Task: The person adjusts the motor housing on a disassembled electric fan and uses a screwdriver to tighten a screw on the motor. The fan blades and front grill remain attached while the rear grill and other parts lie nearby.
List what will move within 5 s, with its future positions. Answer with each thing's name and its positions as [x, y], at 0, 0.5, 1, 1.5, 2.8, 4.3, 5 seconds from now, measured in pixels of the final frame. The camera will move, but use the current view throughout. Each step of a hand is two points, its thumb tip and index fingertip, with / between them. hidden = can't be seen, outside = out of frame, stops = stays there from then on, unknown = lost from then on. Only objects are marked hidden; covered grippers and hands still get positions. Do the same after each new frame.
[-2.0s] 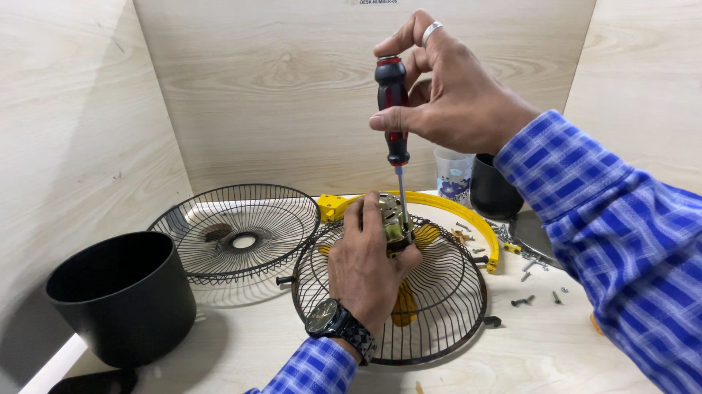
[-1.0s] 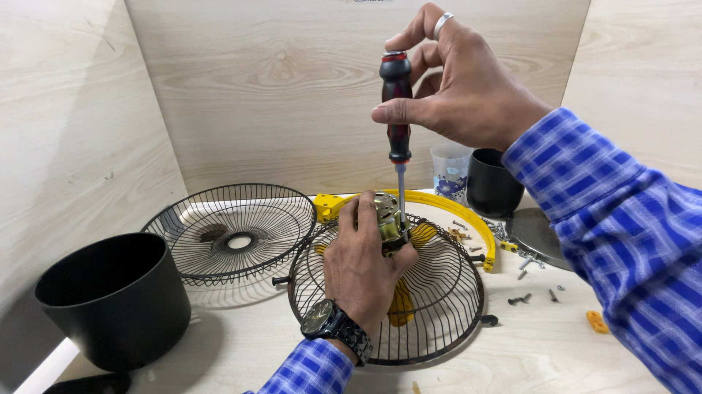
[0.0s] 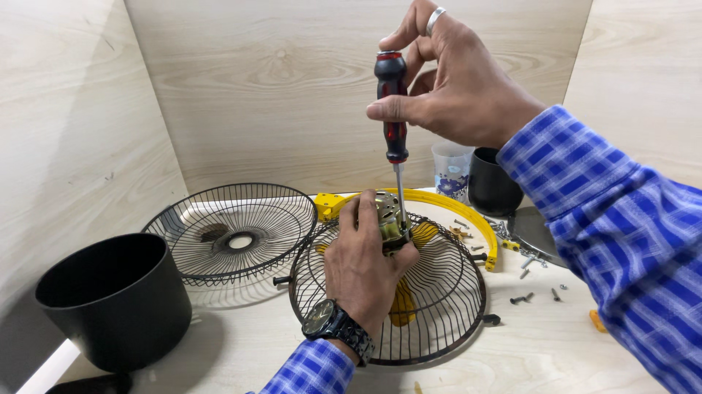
red and black screwdriver: [395, 140] [401, 138] [450, 117] [579, 269] [567, 295] [554, 289] [506, 284]
fan motor with attached grill and yellow blades: [392, 262] [392, 262] [392, 263] [393, 266] [397, 278] [394, 277] [378, 301]
left hand: [415, 252]/[366, 194] [412, 250]/[365, 194] [415, 257]/[366, 188] [414, 263]/[365, 180] [413, 289]/[388, 192] [423, 260]/[354, 222] [415, 279]/[341, 238]
right hand: [377, 110]/[394, 48] [388, 104]/[402, 49] [456, 71]/[472, 36] [517, 237]/[514, 218] [511, 247]/[508, 243] [474, 229]/[486, 267] [433, 243]/[456, 254]

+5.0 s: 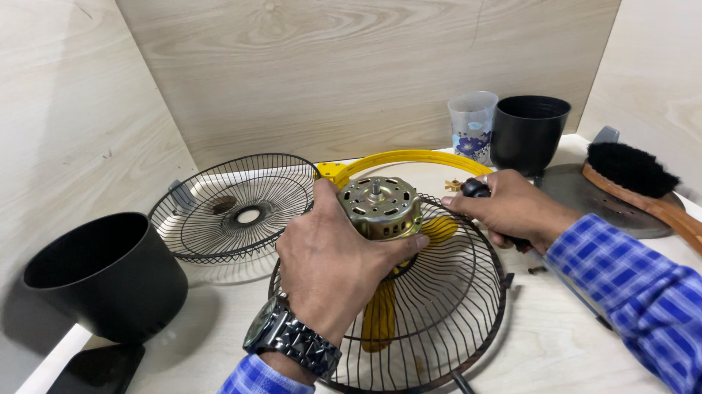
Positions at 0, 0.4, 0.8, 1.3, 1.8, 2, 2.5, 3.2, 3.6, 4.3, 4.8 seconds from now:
red and black screwdriver: [526, 245] [516, 243] [449, 194] [433, 200] [472, 149] [467, 160] [471, 151] [473, 152] [470, 153] [470, 154] [485, 139]
fan motor with attached grill and yellow blades: [387, 265] [369, 268] [366, 268] [370, 270] [390, 250] [397, 236] stops
left hand: [422, 242]/[341, 200] [399, 245]/[322, 207] [397, 246]/[322, 211] [396, 260]/[321, 192] [412, 228]/[352, 196] [419, 210]/[360, 188] [423, 236]/[361, 187] [125, 372]/[33, 388] [122, 379]/[55, 372] [124, 379]/outside [419, 232]/[356, 127]
right hand: [445, 204]/[470, 214] [447, 211]/[447, 206] [437, 220]/[431, 200] [440, 220]/[437, 196] [470, 174]/[495, 171] [463, 186]/[490, 185] [467, 179]/[489, 185] [468, 180]/[486, 184] [465, 180]/[481, 186] [466, 183]/[482, 191] [469, 172]/[484, 172]

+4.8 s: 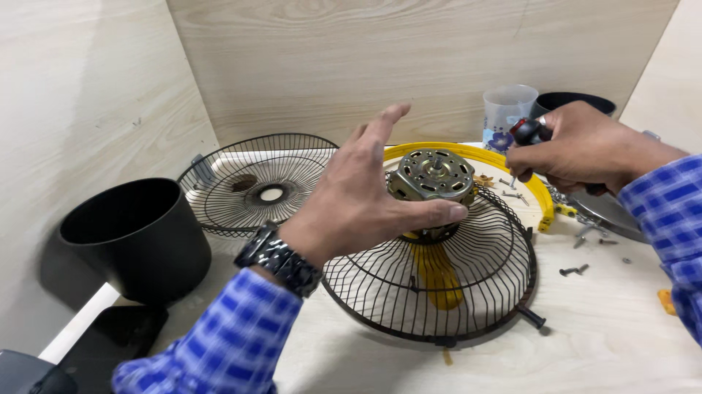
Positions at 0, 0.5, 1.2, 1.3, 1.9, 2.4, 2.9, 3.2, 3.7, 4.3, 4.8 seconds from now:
red and black screwdriver: [531, 132] [611, 170] [516, 144] [514, 146] [570, 208] [564, 217] [562, 231] [552, 225] [590, 235] [699, 286] outside
silver screw: [513, 181] [495, 154] [478, 180] [477, 183] [474, 195] [474, 195] hidden hidden hidden hidden hidden
left hand: [465, 222]/[402, 109] [464, 221]/[425, 141] [454, 225]/[423, 144] [454, 226]/[422, 144] [452, 223]/[421, 143] [452, 224]/[420, 143] [454, 225]/[423, 143] [455, 223]/[416, 143] [465, 223]/[474, 159] [465, 212]/[466, 154] [457, 201]/[452, 151]
right hand: [510, 167]/[526, 168] [513, 149]/[517, 147] [482, 184]/[495, 173] [480, 186]/[492, 178] [478, 186]/[485, 188] [479, 183]/[484, 188] [531, 160]/[488, 172] [529, 157]/[499, 167] [550, 166]/[526, 170] [628, 221]/[631, 207] [668, 272]/[680, 250]

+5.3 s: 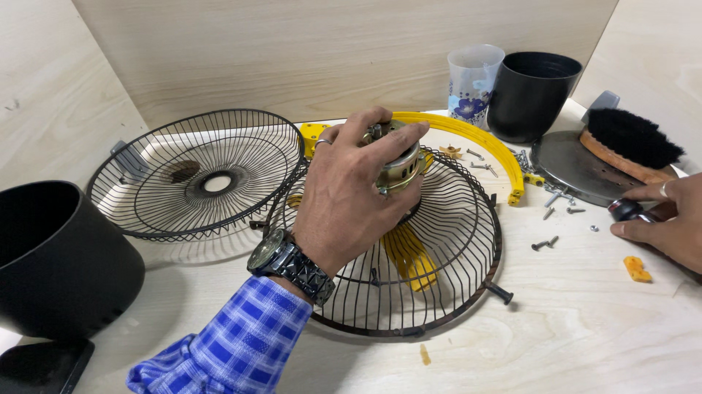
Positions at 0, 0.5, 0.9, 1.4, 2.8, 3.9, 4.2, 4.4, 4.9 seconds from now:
red and black screwdriver: [658, 232] [675, 254] hidden hidden hidden hidden hidden hidden hidden
small metal nut: [593, 228] [593, 228] [595, 232] [482, 167] hidden hidden hidden hidden hidden
left hand: [416, 184]/[423, 125] [416, 183]/[419, 127] [417, 184]/[419, 127] [410, 188]/[410, 126] [409, 186]/[435, 135] [406, 183]/[424, 145] stops
right hand: [612, 234]/[625, 203] [611, 206]/[614, 187] [600, 234]/[599, 215] [498, 159]/[491, 159] [421, 164]/[409, 159] [423, 166]/[413, 157] [424, 166]/[413, 159] stops

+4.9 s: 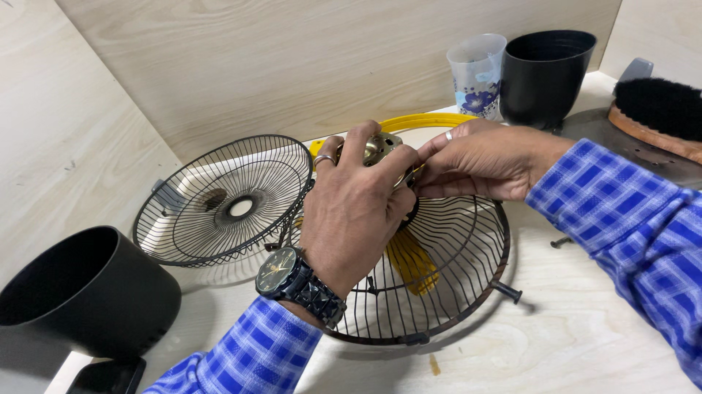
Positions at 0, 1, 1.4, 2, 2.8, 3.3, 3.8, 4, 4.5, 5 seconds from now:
right hand: [420, 172]/[407, 167] [420, 185]/[398, 149] [420, 181]/[398, 150] [418, 177]/[402, 152] [420, 183]/[402, 152] [427, 184]/[408, 147] [425, 183]/[406, 152] [422, 181]/[402, 151] [419, 175]/[405, 157] [426, 187]/[401, 145]

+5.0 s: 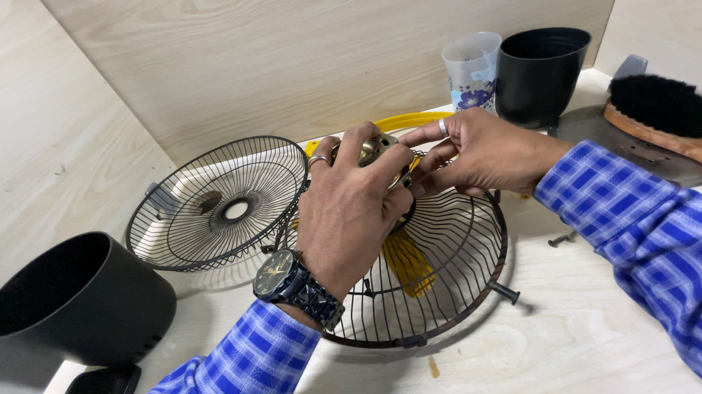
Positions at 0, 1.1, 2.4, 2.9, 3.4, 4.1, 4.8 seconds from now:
right hand: [421, 188]/[396, 146] [417, 186]/[399, 151] [421, 178]/[405, 163] [420, 181]/[406, 167] [416, 188]/[396, 149] [416, 192]/[380, 129] [421, 181]/[385, 132]

